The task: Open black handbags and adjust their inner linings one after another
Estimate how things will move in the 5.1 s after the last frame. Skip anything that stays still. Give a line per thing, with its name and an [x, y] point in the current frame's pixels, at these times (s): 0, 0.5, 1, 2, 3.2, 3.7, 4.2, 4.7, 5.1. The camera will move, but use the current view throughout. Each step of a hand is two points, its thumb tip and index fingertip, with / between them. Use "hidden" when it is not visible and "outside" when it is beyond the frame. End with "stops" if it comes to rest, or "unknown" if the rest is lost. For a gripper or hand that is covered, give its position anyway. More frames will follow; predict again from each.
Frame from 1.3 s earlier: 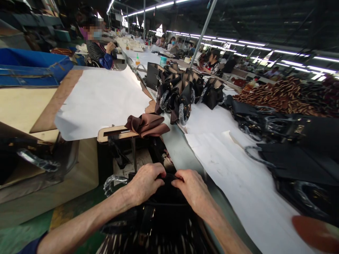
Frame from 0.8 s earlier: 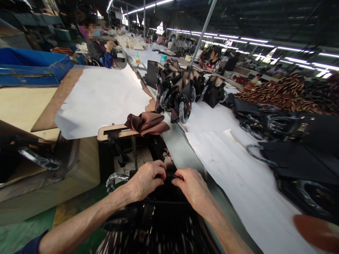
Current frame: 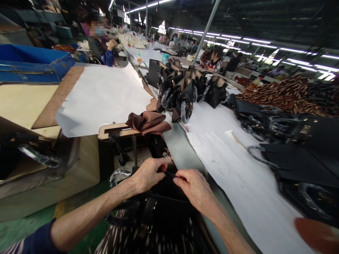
left hand: [162, 175]/[164, 174] [163, 178]/[169, 169] [164, 179]/[170, 175] [170, 179]/[171, 179] [153, 171]/[154, 174] [154, 172]/[151, 181] [153, 173]/[147, 180] [154, 172]/[144, 180] [155, 176]/[148, 186]
right hand: [176, 180]/[181, 188] [176, 183]/[176, 187] [179, 178]/[177, 184] [179, 174]/[176, 180] [173, 176]/[177, 185] [165, 173]/[176, 178] [164, 174]/[174, 179] [165, 172]/[174, 181] [165, 172]/[170, 185]

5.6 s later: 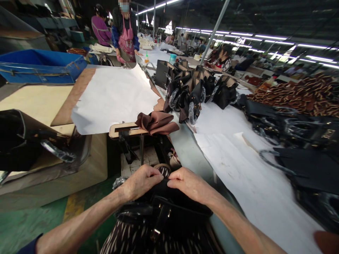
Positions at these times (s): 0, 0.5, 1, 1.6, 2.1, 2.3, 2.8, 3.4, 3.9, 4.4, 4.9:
black handbag with gold buckle: [169, 209] [165, 210] [164, 208] [164, 210] [162, 213] [160, 214] [159, 214] [160, 218] [162, 213] [162, 211] [165, 213]
left hand: [164, 176]/[157, 188] [162, 179]/[155, 188] [147, 173]/[149, 179] [149, 180]/[146, 189] [149, 184]/[149, 190] [147, 186]/[147, 192] [138, 184]/[137, 192] [141, 190]/[140, 197] [146, 193]/[147, 195] [154, 191]/[156, 190] [157, 191]/[159, 193]
right hand: [170, 185]/[180, 190] [162, 184]/[166, 192] [160, 183]/[170, 189] [160, 184]/[167, 193] [153, 185]/[158, 192] [150, 186]/[157, 194] [147, 187]/[154, 195] [148, 188]/[154, 197] [161, 180]/[161, 190] [161, 188]/[162, 193] [166, 185]/[173, 190]

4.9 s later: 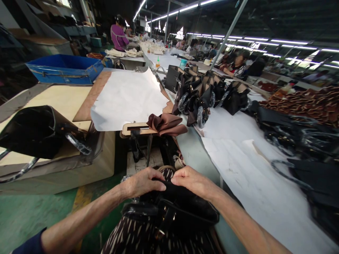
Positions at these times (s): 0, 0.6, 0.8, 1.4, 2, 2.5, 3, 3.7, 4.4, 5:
left hand: [165, 187]/[166, 190] [170, 181]/[161, 191] [169, 180]/[162, 191] [169, 186]/[163, 191] [170, 185]/[165, 190] [170, 188]/[166, 194] [176, 188]/[176, 193] [178, 184]/[176, 191] [175, 181]/[175, 188] [159, 187]/[164, 186]
right hand: [173, 183]/[180, 189] [173, 184]/[183, 192] [174, 189]/[183, 195] [173, 189]/[180, 194] [185, 184]/[184, 192] [184, 186]/[192, 194] [184, 183]/[192, 196] [194, 179]/[189, 187] [183, 184]/[184, 193] [179, 185]/[176, 185]

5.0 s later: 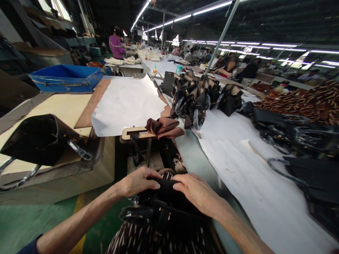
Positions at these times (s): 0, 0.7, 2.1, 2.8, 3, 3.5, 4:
black handbag with gold buckle: [168, 209] [169, 208] [172, 209] [161, 203] [161, 203] [163, 205] [170, 199]
left hand: [158, 188]/[163, 187] [162, 182]/[163, 186] [165, 184]/[159, 191] [171, 175]/[168, 182] [170, 172]/[167, 182] [180, 178]/[174, 179] [179, 158]/[173, 164]
right hand: [177, 186]/[174, 186] [178, 188]/[180, 191] [190, 185]/[191, 194] [187, 170]/[180, 171] [192, 173]/[187, 174] [190, 180]/[189, 188] [188, 160]/[183, 156]

